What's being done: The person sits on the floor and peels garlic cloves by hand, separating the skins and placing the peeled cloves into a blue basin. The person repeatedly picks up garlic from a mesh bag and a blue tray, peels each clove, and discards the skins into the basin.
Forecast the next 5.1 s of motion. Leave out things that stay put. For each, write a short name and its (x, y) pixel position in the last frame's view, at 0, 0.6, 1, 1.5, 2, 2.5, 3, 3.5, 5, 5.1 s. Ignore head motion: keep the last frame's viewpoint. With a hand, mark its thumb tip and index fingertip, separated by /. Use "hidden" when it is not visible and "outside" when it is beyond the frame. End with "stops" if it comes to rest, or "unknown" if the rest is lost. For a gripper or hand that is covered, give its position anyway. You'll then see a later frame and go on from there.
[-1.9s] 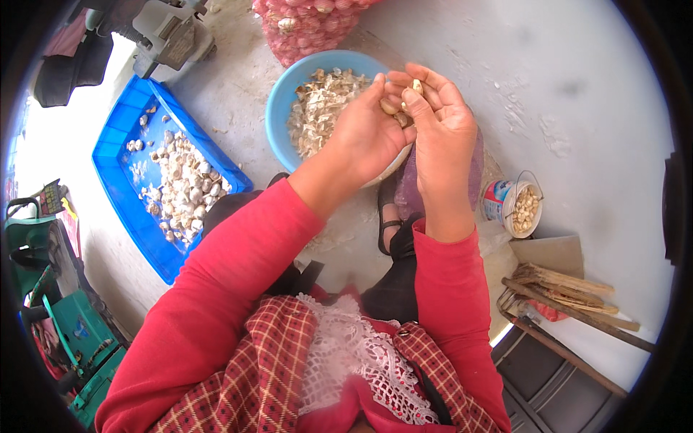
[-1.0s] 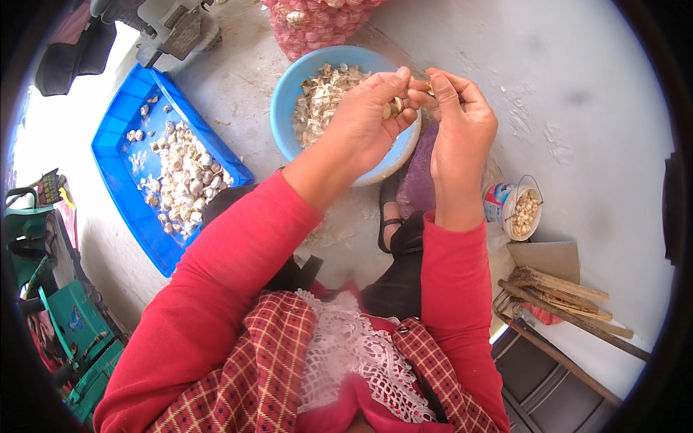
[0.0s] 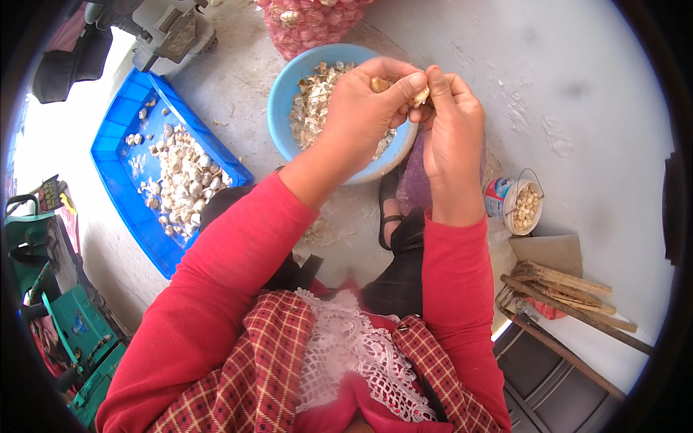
handful of garlic cloves: (380, 84) (373, 78) (386, 86) (385, 84) (374, 78) (380, 79) (362, 70) hidden (365, 64) (366, 64)
single garlic clove: (420, 96) (424, 76) (424, 88) (433, 81) (425, 69) (427, 81) (410, 59) (398, 52) (402, 63) (403, 63)
left hand: (419, 78)/(416, 81) (415, 73)/(413, 72) (429, 99)/(419, 81) (428, 85)/(427, 75) (412, 65)/(417, 75) (421, 73)/(421, 80) (393, 64)/(394, 71) (377, 50)/(395, 51) (388, 52)/(399, 60) (388, 51)/(400, 59)
right hand: (433, 68)/(425, 86) (425, 78)/(422, 78) (439, 80)/(432, 83) (447, 79)/(435, 79) (424, 74)/(424, 63) (444, 74)/(437, 69) (415, 64)/(419, 65) (405, 67)/(407, 71) (416, 61)/(412, 74) (416, 61)/(412, 73)

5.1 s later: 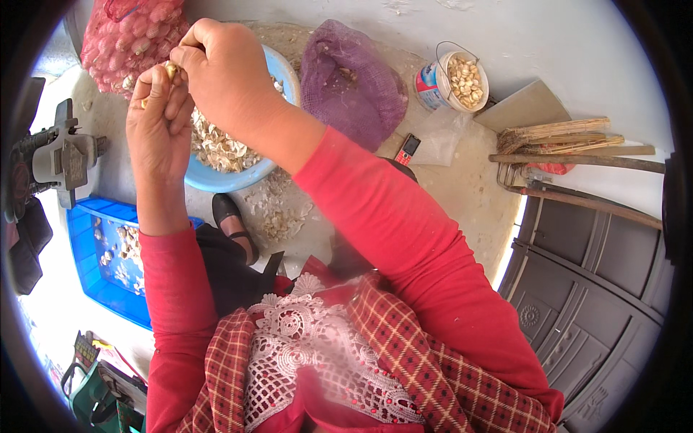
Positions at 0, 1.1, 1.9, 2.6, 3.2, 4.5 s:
handful of garlic cloves: (144, 103) (145, 104) (150, 99) (159, 100) hidden hidden
left hand: (153, 74)/(168, 68) (153, 69)/(167, 68) (167, 69)/(172, 64) (146, 79)/(156, 71) (135, 87)/(147, 87) (169, 231)/(170, 228)
right hand: (176, 57)/(188, 66) (167, 88)/(181, 75) (178, 61)/(180, 63) (201, 33)/(205, 35) (159, 110)/(164, 97) (249, 62)/(250, 52)

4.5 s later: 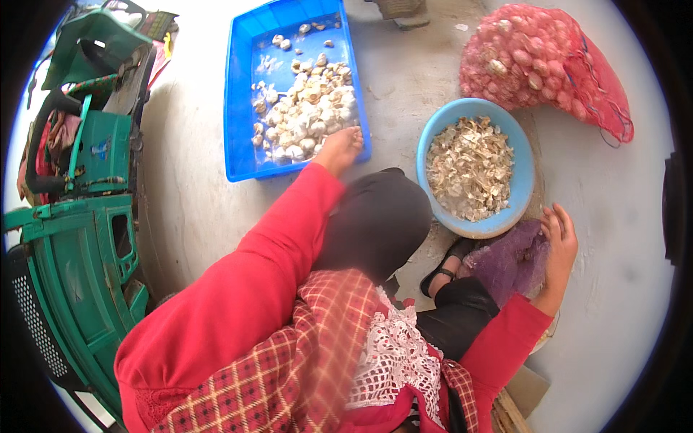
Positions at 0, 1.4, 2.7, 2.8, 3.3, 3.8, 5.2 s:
purple mesh bag: (511, 262) (511, 262) (512, 247) (511, 243) (492, 243) (505, 243) (512, 254)
left hand: (354, 126)/(358, 127) (530, 133)/(539, 141) (505, 238)/(521, 228) (504, 228)/(519, 217) (513, 257)/(530, 261) (497, 256)/(507, 254) (508, 252)/(518, 250)
right hand: (553, 216)/(553, 206) (482, 275)/(485, 268) (508, 243)/(510, 238) (509, 241)/(512, 236) (497, 245)/(497, 240) (494, 234)/(497, 228) (515, 252)/(511, 245)

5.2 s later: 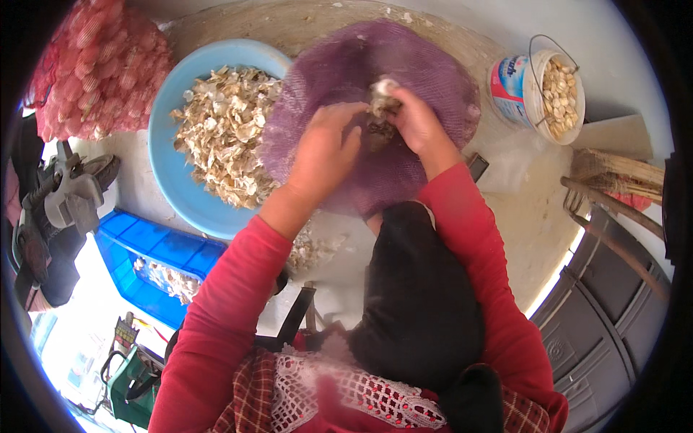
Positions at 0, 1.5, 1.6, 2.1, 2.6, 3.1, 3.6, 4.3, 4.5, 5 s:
purple mesh bag: (370, 114) (349, 107) stops
garlic bulb with stem: (384, 97) (95, 215) (101, 209) (137, 163) (177, 145) (178, 157) (161, 160) (167, 159) (172, 156) (183, 157)
left hand: (356, 130)/(363, 106) (105, 222)/(94, 204) (110, 213)/(98, 198) (135, 186)/(117, 155) (184, 165)/(156, 125) (198, 165)/(168, 131) (178, 169)/(156, 146) (177, 173)/(157, 148) (181, 170)/(159, 145) (190, 169)/(166, 141)
right hand: (382, 91)/(373, 90) (84, 194)/(82, 206) (90, 187)/(86, 200) (137, 119)/(120, 143) (182, 97)/(161, 113) (174, 129)/(155, 134) (158, 131)/(146, 145) (169, 121)/(153, 131) (173, 118)/(155, 127) (177, 121)/(162, 131)

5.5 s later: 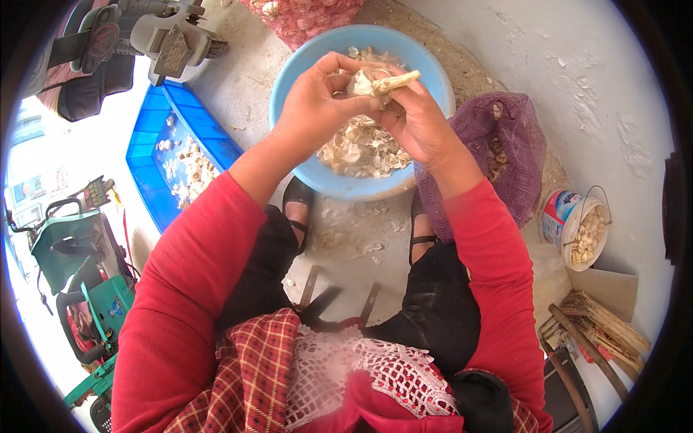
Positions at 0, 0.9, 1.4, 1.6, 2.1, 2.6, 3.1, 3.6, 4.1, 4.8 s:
left hand: (373, 102)/(363, 75) (378, 102)/(369, 63) (370, 96)/(376, 71) (377, 95)/(384, 65) (373, 107)/(371, 60) (378, 112)/(365, 62) (378, 108)/(376, 56) (376, 107)/(384, 56) (376, 104)/(370, 49) (380, 106)/(379, 62)
right hand: (386, 76)/(364, 69) (390, 67)/(378, 61) (383, 71)/(374, 69) (395, 64)/(385, 65) (388, 70)/(380, 69) (382, 73)/(372, 68) (389, 72)/(375, 75) (394, 69)/(382, 72) (400, 66)/(386, 67) (399, 63)/(385, 65)

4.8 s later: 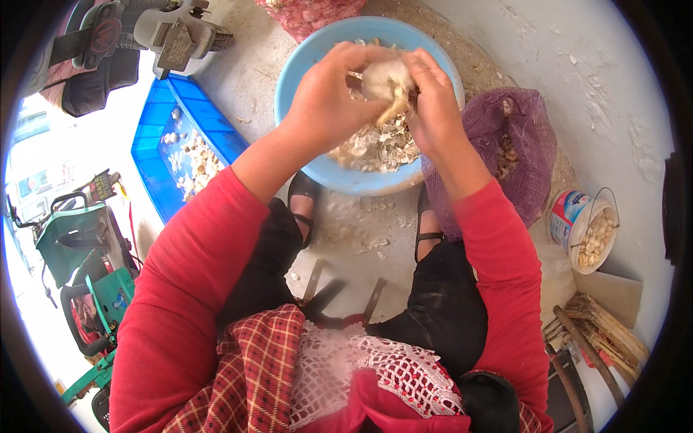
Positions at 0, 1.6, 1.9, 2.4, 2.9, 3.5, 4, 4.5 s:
garlic bulb with stem: (386, 81) (367, 81) (368, 83) (360, 82) (356, 80) (334, 87) (358, 98) (340, 108)
left hand: (386, 99)/(385, 54) (392, 94)/(381, 63) (401, 92)/(382, 87) (378, 81)/(372, 77) (374, 78)/(375, 75) (342, 66)/(349, 74) (359, 68)/(373, 69) (349, 86)/(353, 98)
right hand: (406, 54)/(392, 56) (384, 75)/(377, 72) (392, 74)/(391, 80) (416, 54)/(411, 60) (424, 48)/(420, 52) (460, 44)/(456, 35) (366, 81)/(359, 76) (373, 67)/(365, 68)

